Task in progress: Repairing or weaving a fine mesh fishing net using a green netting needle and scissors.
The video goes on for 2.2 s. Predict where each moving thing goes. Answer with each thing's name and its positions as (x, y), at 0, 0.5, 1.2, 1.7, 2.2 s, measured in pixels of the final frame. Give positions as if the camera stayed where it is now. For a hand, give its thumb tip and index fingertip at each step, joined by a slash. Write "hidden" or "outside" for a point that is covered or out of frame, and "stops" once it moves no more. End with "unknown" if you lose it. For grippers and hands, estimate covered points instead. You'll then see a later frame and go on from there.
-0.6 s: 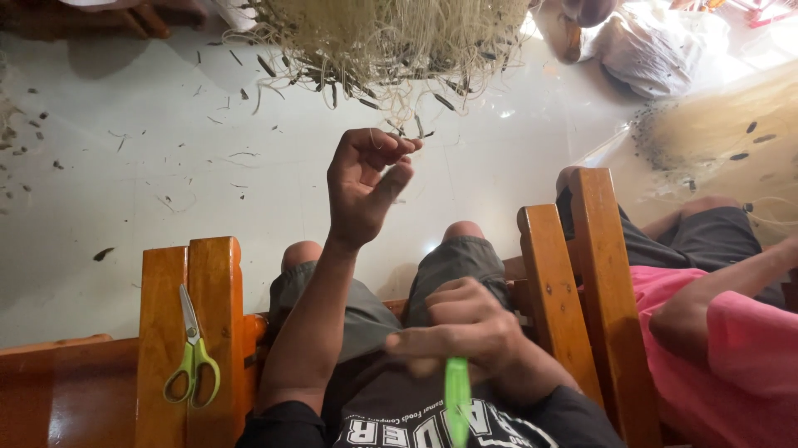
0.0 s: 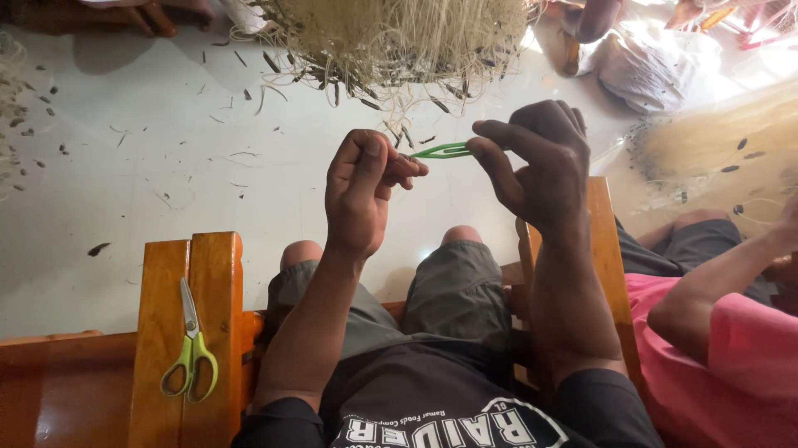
green netting needle: (454, 149) (449, 152) (699, 326) (470, 244) (471, 195)
left hand: (373, 142)/(388, 158) (377, 140)/(395, 157) (412, 122)/(416, 128) (375, 114)/(372, 121) (361, 118)/(356, 117)
right hand: (470, 143)/(477, 131) (458, 137)/(465, 141) (578, 268)/(562, 262) (456, 259)/(447, 264) (445, 206)/(426, 210)

